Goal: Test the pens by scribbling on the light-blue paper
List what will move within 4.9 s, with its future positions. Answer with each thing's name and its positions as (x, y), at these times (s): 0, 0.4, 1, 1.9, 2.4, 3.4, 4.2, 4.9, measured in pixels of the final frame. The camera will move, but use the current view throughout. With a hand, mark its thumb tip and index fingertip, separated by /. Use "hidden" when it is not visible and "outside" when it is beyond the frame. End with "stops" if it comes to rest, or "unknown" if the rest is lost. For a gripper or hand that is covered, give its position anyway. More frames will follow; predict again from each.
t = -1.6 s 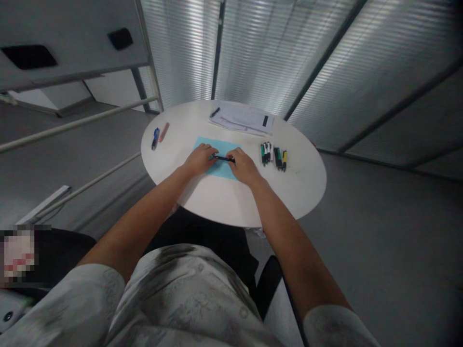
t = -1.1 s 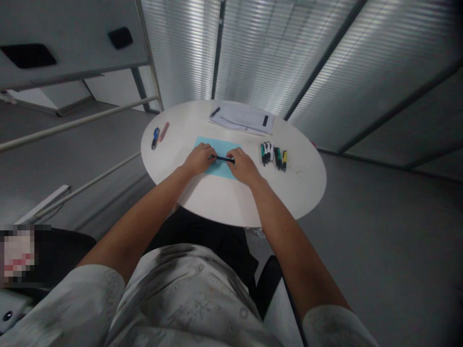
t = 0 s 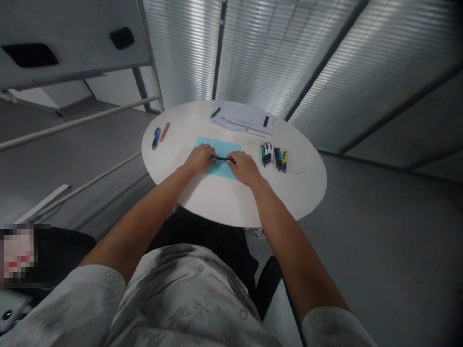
black pen: (224, 159) (224, 158) (228, 155) (237, 149) (250, 148) (251, 154) stops
right hand: (228, 162)/(226, 159) (230, 161)/(229, 159) (233, 155)/(233, 151) (257, 137)/(236, 147) (275, 135)/(256, 146) (261, 133)/(251, 145) (238, 150)/(240, 154) (240, 151)/(241, 158)

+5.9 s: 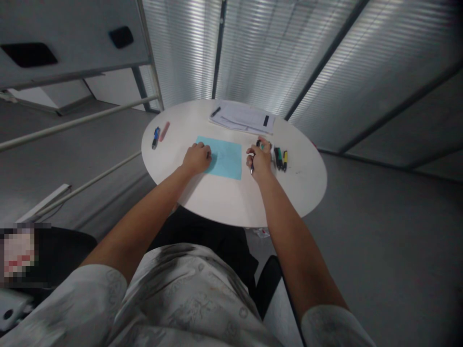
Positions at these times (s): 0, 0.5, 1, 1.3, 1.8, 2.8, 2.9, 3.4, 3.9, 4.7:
black pen: (255, 155) (255, 157) (256, 149) (257, 145) (262, 146) (259, 150) (260, 151) (261, 156) stops
left hand: (209, 156)/(210, 156) (209, 156)/(210, 155) (209, 156)/(210, 155) (209, 155)/(210, 155) (209, 155)/(210, 155) (209, 156)/(210, 156) (209, 156)/(210, 155) (209, 155)/(210, 155) (202, 145)/(203, 145) (175, 141)/(171, 128)

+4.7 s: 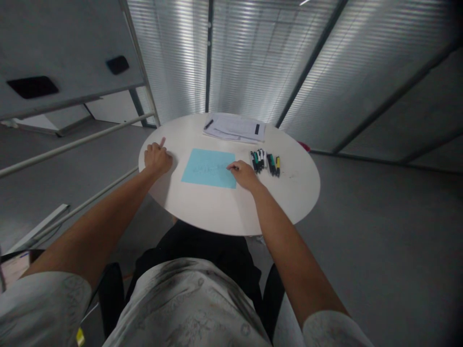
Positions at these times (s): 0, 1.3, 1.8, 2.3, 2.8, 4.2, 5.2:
pink pen barrel: (161, 145) (218, 148) (222, 161) stops
left hand: (170, 156)/(166, 144) (201, 148)/(201, 148) (207, 159)/(207, 161) stops
right hand: (233, 169)/(227, 169) (237, 158)/(233, 157) (236, 157)/(233, 160) (235, 158)/(235, 158) (236, 162)/(234, 160) (234, 160)/(234, 160) (235, 156)/(234, 161)

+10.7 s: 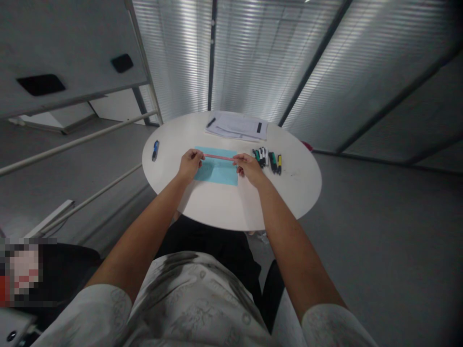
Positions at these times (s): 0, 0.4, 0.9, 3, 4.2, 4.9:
pink pen barrel: (221, 158) (221, 158) (222, 159) (243, 155) (230, 157) (231, 157)
right hand: (233, 159)/(234, 159) (234, 157)/(234, 159) (235, 155)/(233, 160) (257, 145)/(255, 148) (233, 167)/(229, 163) (232, 162)/(231, 164)

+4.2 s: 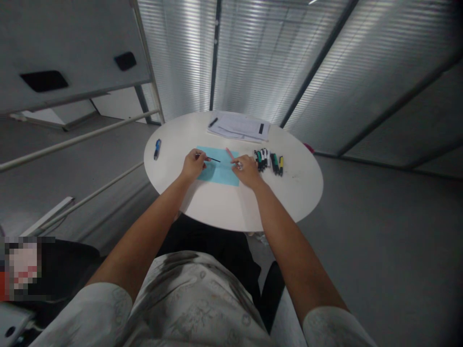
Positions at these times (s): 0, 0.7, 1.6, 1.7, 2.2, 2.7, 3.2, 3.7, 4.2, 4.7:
thin pen refill: (211, 159) (214, 157) (221, 158) (221, 158) (218, 160) (222, 159) (230, 155) (226, 155) (224, 160) (223, 163)
left hand: (205, 154)/(204, 155) (203, 153)/(203, 155) (213, 167)/(217, 165) (211, 166)/(215, 162) (208, 163)/(211, 158) (210, 161)/(210, 161) (210, 165)/(212, 162) (206, 161)/(210, 158) (198, 156)/(200, 153) (198, 156)/(200, 153)
right hand: (234, 168)/(231, 164) (234, 163)/(233, 164) (236, 161)/(236, 164) (236, 161)/(236, 164) (236, 161)/(237, 165) (239, 159)/(238, 164) (242, 157)/(240, 160) (238, 158)/(236, 163) (236, 161)/(234, 161) (236, 166)/(234, 165)

